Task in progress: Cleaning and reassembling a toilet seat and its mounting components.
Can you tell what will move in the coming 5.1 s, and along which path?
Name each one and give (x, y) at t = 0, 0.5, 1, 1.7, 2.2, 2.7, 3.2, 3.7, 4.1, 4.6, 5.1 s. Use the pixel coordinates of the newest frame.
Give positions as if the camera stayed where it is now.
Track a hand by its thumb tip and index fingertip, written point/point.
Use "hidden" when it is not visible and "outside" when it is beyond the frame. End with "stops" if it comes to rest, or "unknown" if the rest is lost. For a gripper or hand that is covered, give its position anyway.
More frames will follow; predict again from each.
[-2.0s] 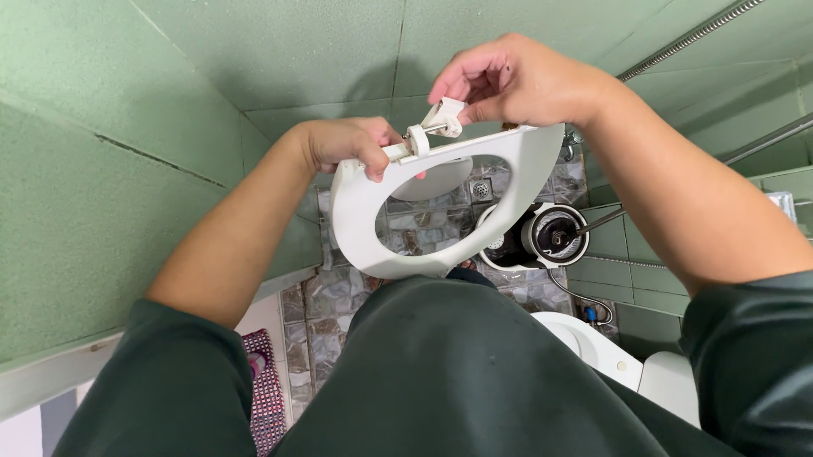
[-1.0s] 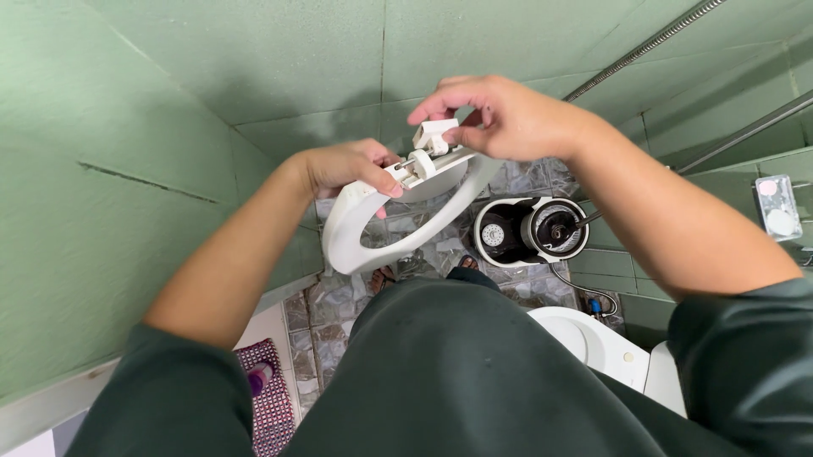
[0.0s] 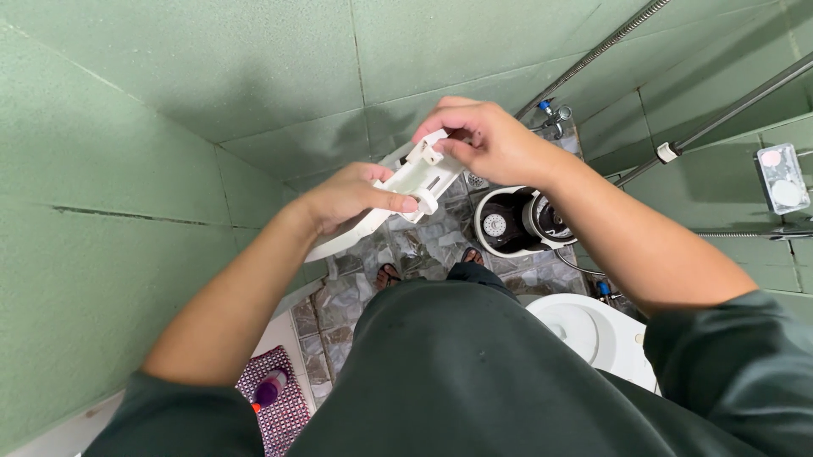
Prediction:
white toilet seat ring: (381, 209) (383, 203) (377, 207) (400, 187) (426, 186) (481, 165) (500, 198) (443, 233) (424, 236) (434, 244) (440, 240)
white plastic hinge bracket: (428, 149) (431, 160) (425, 171) (371, 157) (406, 154) (464, 125) (478, 159) (430, 199) (399, 253) (384, 314) (389, 321)
white plastic hinge bracket: hidden hidden hidden hidden hidden (442, 165) (459, 209) (436, 232) (416, 253) (386, 284) (389, 283)
left hand: (410, 206)/(413, 194) (403, 193)/(405, 192) (402, 197)/(405, 193) (350, 190)/(386, 193) (388, 166)/(418, 183) (441, 131)/(475, 153) (470, 196)/(490, 181) (421, 234)/(445, 218) (393, 271)/(418, 240) (395, 294)/(429, 262) (399, 293)/(433, 256)
right hand: (440, 150)/(416, 143) (445, 167)/(426, 154) (434, 175)/(415, 163) (507, 98)/(500, 82) (528, 131)/(528, 105) (541, 111)/(541, 93) (531, 108)/(531, 72) (483, 175)/(479, 172) (481, 111)/(484, 101) (497, 176)/(505, 170) (512, 190)/(517, 178)

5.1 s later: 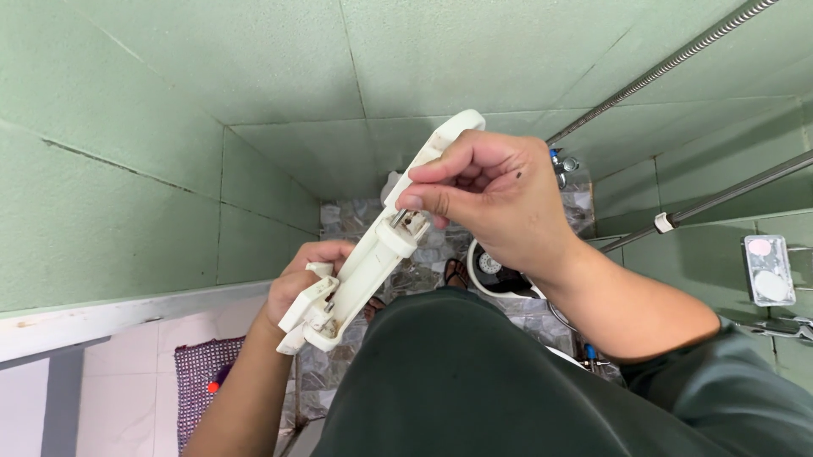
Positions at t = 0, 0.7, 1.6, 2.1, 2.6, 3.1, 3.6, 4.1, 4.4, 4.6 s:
white toilet seat ring: (379, 241) (373, 231) (368, 247) (369, 254) (370, 250) (378, 255) (390, 256) (390, 269) (387, 263) (388, 258)
white plastic hinge bracket: (309, 305) (344, 189) (377, 202) (366, 196) (359, 205) (357, 217) (341, 264) (341, 285) (350, 273) (354, 268)
white plastic hinge bracket: (319, 269) hidden (347, 189) (389, 170) (381, 162) (393, 184) (396, 210) (394, 209) (403, 200) (399, 182)
left hand: (322, 279)/(371, 256) (334, 216)/(367, 218) (319, 191)/(380, 215) (339, 198)/(372, 234) (323, 199)/(371, 234) (315, 214)/(380, 235) (317, 290)/(390, 246) (314, 314)/(395, 251) (326, 302)/(395, 246) (330, 298)/(396, 245)
right hand: (414, 193)/(419, 183) (391, 175)/(394, 126) (347, 189)/(352, 178) (381, 171)/(389, 163) (399, 149)/(391, 153) (408, 165)/(390, 171) (413, 213)/(384, 206) (407, 222)/(388, 203) (407, 192)/(399, 189) (416, 183)/(398, 172)

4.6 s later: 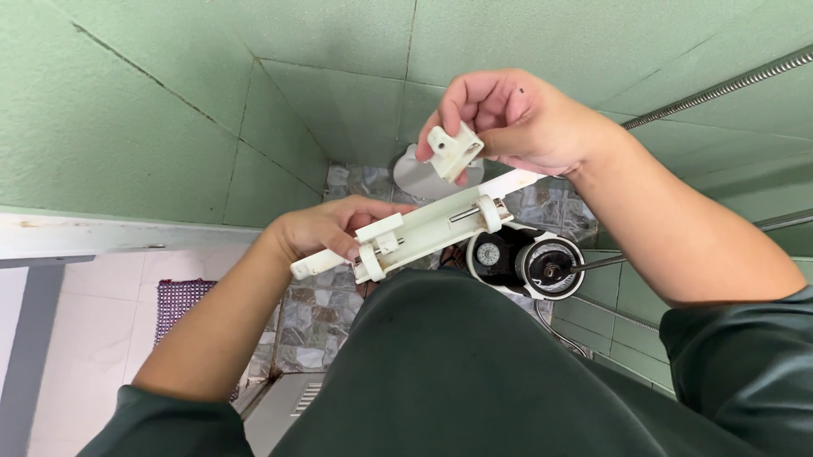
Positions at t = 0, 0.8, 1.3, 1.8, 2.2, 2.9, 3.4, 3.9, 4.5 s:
white toilet seat ring: (417, 228) (407, 233) (407, 230) (377, 177) (344, 173) (351, 170) (379, 168) (591, 201) (664, 293)
white plastic hinge bracket: (380, 232) (398, 227) (371, 234) (429, 196) (439, 185) (386, 175) (394, 174) (557, 112) (758, 192)
white plastic hinge bracket: (453, 150) (454, 180) (453, 132) (541, 140) (482, 188) (424, 193) (444, 213) (510, 326) (557, 407)
left hand: (355, 257)/(422, 217) (371, 253)/(421, 213) (348, 254)/(408, 213) (415, 230)/(427, 175) (434, 225)/(396, 170) (380, 206)/(369, 176) (370, 196)/(387, 175) (529, 120)/(571, 181) (743, 179)/(750, 207)
right hand: (470, 154)/(456, 138) (480, 186)/(438, 159) (462, 157)/(450, 101) (512, 164)/(538, 135) (444, 206)/(443, 167) (394, 200)/(397, 161) (413, 215)/(441, 159) (580, 296)/(596, 292) (572, 385)/(572, 381)

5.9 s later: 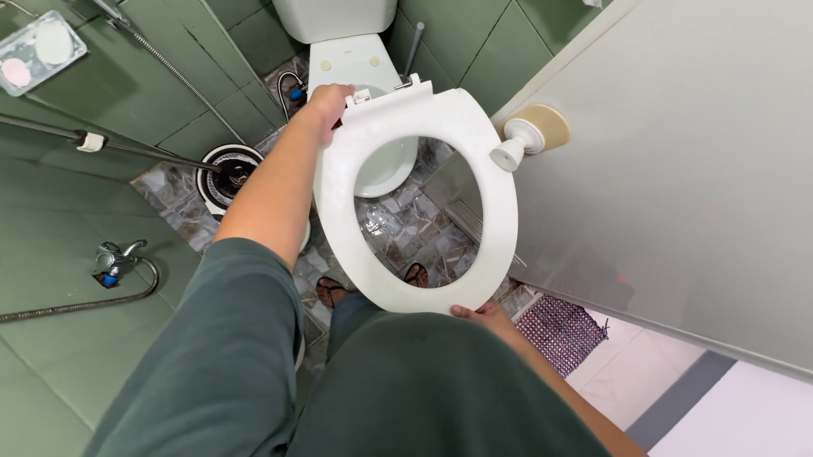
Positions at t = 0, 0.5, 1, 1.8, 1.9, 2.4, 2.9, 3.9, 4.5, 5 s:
white toilet seat ring: (417, 203) (377, 168) (208, 138) (148, 244) (142, 241) (153, 224) (149, 231) (156, 236) (144, 236) (154, 232)
white plastic hinge bracket: (360, 98) (290, 45) (75, 30) (138, 127) (138, 128) (153, 135) (142, 146) (202, 115) (184, 134) (161, 120)
white plastic hinge bracket: hidden (446, 292) (406, 268) (202, 145) (197, 136) (205, 116) (213, 143) (236, 99) (212, 106) (198, 106)
left hand: (351, 87)/(357, 100) (307, 95)/(297, 24) (147, 89)/(40, 28) (159, 219)/(41, 133) (155, 218)/(35, 133) (176, 195)/(67, 120) (176, 191)/(62, 115) (177, 206)/(68, 125) (177, 209)/(70, 125) (181, 201)/(69, 118)
right hand: (454, 310)/(451, 311) (430, 273)/(428, 277) (380, 246)/(375, 234) (121, 129)/(174, 169) (118, 104)/(174, 169) (164, 196)/(171, 133) (172, 191)/(141, 118) (217, 131)/(161, 104) (207, 165)/(145, 131) (182, 147)/(150, 124)

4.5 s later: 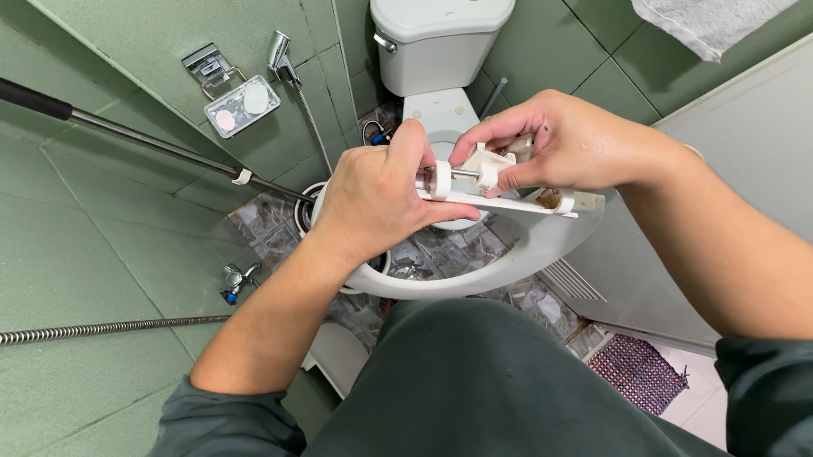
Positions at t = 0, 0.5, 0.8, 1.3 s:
white toilet seat ring: (455, 241) (456, 239) (449, 228) (407, 211)
white plastic hinge bracket: (486, 168) (457, 158) (446, 151) (413, 146)
white plastic hinge bracket: (520, 147) (492, 147) (492, 137) (453, 127)
left hand: (476, 222)/(423, 160) (471, 217)/(416, 155) (461, 208)/(394, 158) (433, 200)/(372, 168)
right hand: (498, 190)/(456, 165) (475, 177)/(443, 160) (468, 174)/(433, 146) (420, 162)/(407, 144)

